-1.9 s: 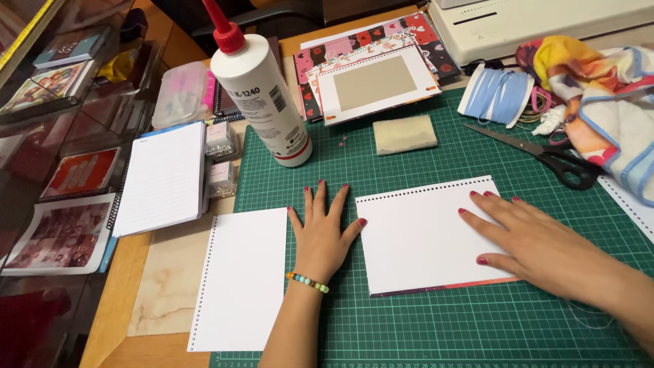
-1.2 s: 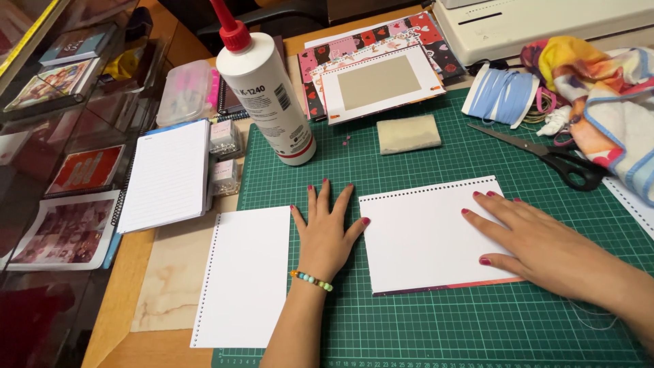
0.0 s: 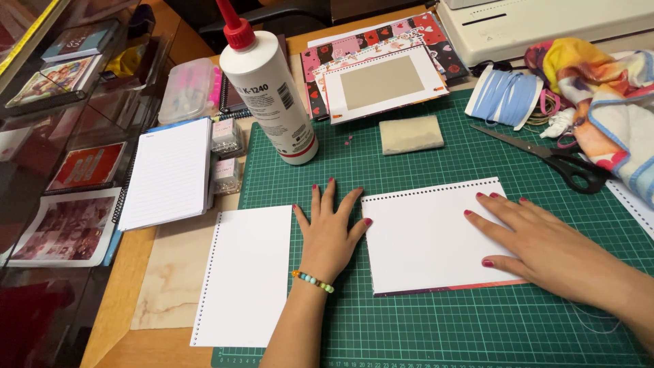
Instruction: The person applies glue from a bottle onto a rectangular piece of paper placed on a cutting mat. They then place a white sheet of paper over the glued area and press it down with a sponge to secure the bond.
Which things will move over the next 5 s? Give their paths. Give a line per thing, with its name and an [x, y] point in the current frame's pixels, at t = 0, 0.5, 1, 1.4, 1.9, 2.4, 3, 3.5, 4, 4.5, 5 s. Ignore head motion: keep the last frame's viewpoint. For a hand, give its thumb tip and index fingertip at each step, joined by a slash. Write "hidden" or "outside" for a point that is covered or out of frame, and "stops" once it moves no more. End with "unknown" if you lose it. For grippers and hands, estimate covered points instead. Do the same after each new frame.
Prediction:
white hole-punched paper sheet: [439, 236] [439, 236] [439, 236] [439, 236] [439, 236] [439, 236] [439, 236] [439, 236] [439, 236] [439, 236] [453, 231]
left hand: [368, 220]/[360, 190] [378, 222]/[377, 194] [426, 264]/[421, 218] [398, 266]/[387, 208] [398, 267]/[387, 208] [398, 267]/[387, 209] [398, 267]/[387, 209] [399, 268]/[387, 209] [398, 268]/[387, 209] [400, 267]/[387, 194] [399, 264]/[376, 179]
right hand: [489, 265]/[467, 216] [488, 265]/[468, 217] [486, 265]/[468, 215] [487, 265]/[468, 216] [501, 251]/[478, 196] [501, 250]/[479, 195] [511, 250]/[483, 200] [511, 250]/[484, 201] [492, 221]/[480, 178] [494, 219]/[475, 172] [495, 202]/[494, 149]

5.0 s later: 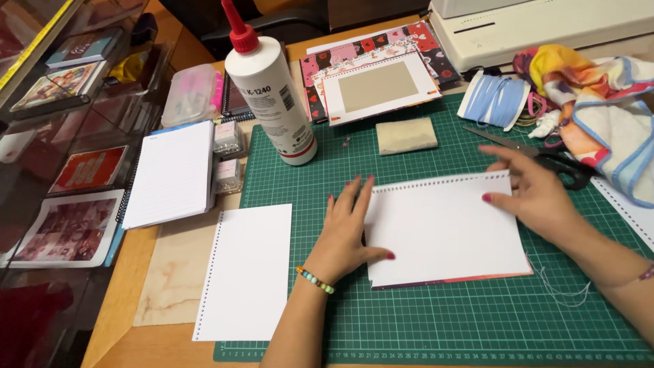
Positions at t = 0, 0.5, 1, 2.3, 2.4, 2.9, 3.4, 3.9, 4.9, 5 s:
white glue bottle with red nozzle: [270, 97] [270, 97] [270, 97] [270, 97] [270, 97] [291, 80] [438, 81] [380, 116] [360, 93] [361, 92]
white hole-punched paper sheet: [445, 227] [433, 148] [425, 143] [372, 176] stops
cover board with gray center and white border: [452, 280] [452, 280] [437, 242] [413, 248] stops
left hand: [394, 260]/[371, 177] [383, 222]/[360, 172] [395, 260]/[382, 201] [390, 262]/[375, 203] [390, 261]/[375, 201] [390, 259]/[375, 203] [365, 213]/[364, 194] [378, 216]/[342, 163] [322, 191]/[323, 157] [323, 190]/[324, 158]
right hand: [485, 199]/[483, 149] [470, 125]/[483, 92] [463, 121]/[478, 87] [286, 142]/[258, 148] [292, 136]/[259, 146] [279, 136]/[260, 144] [469, 22]/outside [382, 125]/[379, 51] [343, 116]/[348, 58] [342, 113]/[347, 53]

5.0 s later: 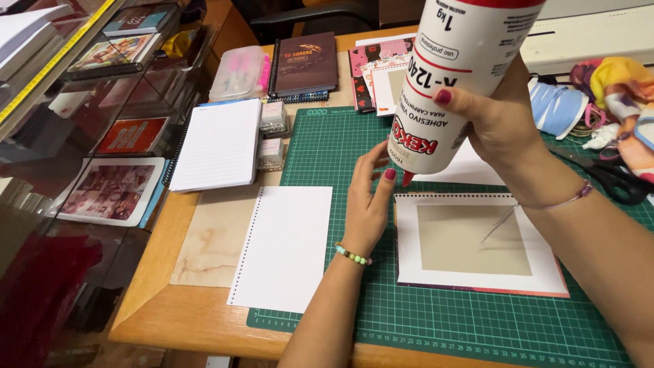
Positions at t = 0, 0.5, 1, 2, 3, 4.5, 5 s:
white glue bottle with red nozzle: [457, 75] [458, 72] [460, 86] [458, 82] [456, 87] [449, 85] [445, 85]
left hand: [390, 172]/[388, 143] [446, 234]/[446, 222] [450, 281]/[462, 232] stops
right hand: [435, 94]/[445, 37] [436, 87]/[456, 54] [438, 97]/[467, 64] [434, 100]/[444, 53] [438, 95]/[462, 67] [432, 91]/[453, 67] [426, 94]/[453, 65]

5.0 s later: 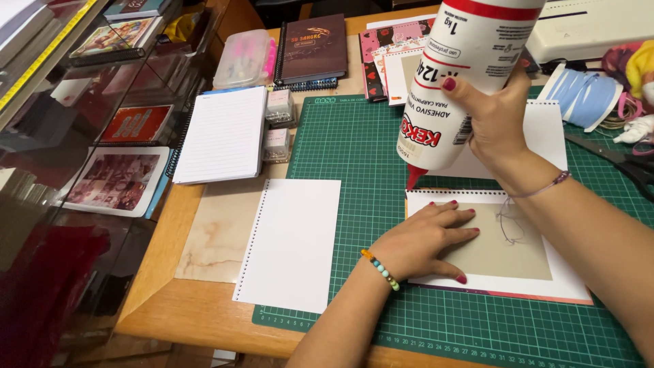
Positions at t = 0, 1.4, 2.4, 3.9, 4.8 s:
white glue bottle with red nozzle: [466, 70] [500, 69] [477, 72] [456, 70] [475, 72]
left hand: [462, 282]/[478, 231] [463, 282]/[478, 230] [464, 282]/[478, 230] [450, 147]/[401, 99] [461, 159]/[411, 109]
right hand: [445, 79]/[475, 47] [479, 86]/[500, 48] [458, 84]/[485, 50] [418, 111]/[513, 35] [444, 96]/[468, 56]

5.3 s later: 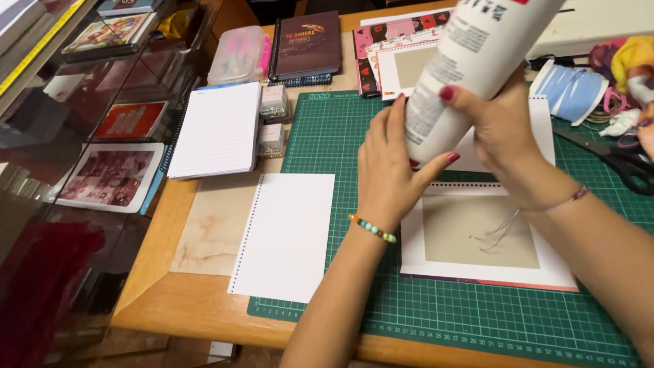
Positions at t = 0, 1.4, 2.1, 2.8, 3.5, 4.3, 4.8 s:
white glue bottle with red nozzle: [475, 59] [462, 65] [473, 68] [502, 71] [537, 74] [586, 78] [617, 80]
left hand: [454, 156]/[401, 96] [472, 262]/[467, 207] [472, 263]/[466, 207] [469, 264]/[466, 209] stops
right hand: [445, 89]/[481, 50] [439, 86]/[472, 50] [453, 87]/[484, 49] [478, 90]/[516, 52] [512, 91]/[551, 58] [558, 91]/[595, 63] [588, 92]/[635, 66]

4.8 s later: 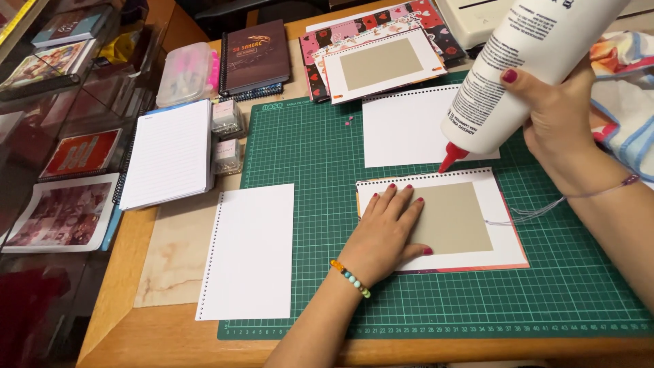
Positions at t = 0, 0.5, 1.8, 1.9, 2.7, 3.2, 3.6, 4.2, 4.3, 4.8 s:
white glue bottle with red nozzle: [527, 57] [550, 55] [593, 45] [600, 46] [606, 42] [570, 38] [450, 71] [425, 70] [426, 71] [430, 64]
left hand: [429, 252]/[420, 200] [428, 252]/[420, 201] [428, 252]/[419, 201] [427, 252]/[419, 200] [427, 250]/[419, 200] [428, 251]/[421, 202] [428, 246]/[428, 209] [429, 246]/[427, 208] [430, 246]/[426, 208] [378, 144]/[362, 119]
right hand: [504, 71]/[541, 43] [527, 68]/[573, 35] [567, 64]/[599, 38] [571, 63]/[600, 36] [576, 60]/[612, 28] [554, 49]/[566, 29] [423, 90]/[451, 62] [399, 88]/[428, 61] [398, 87]/[429, 62] [401, 83]/[436, 62]

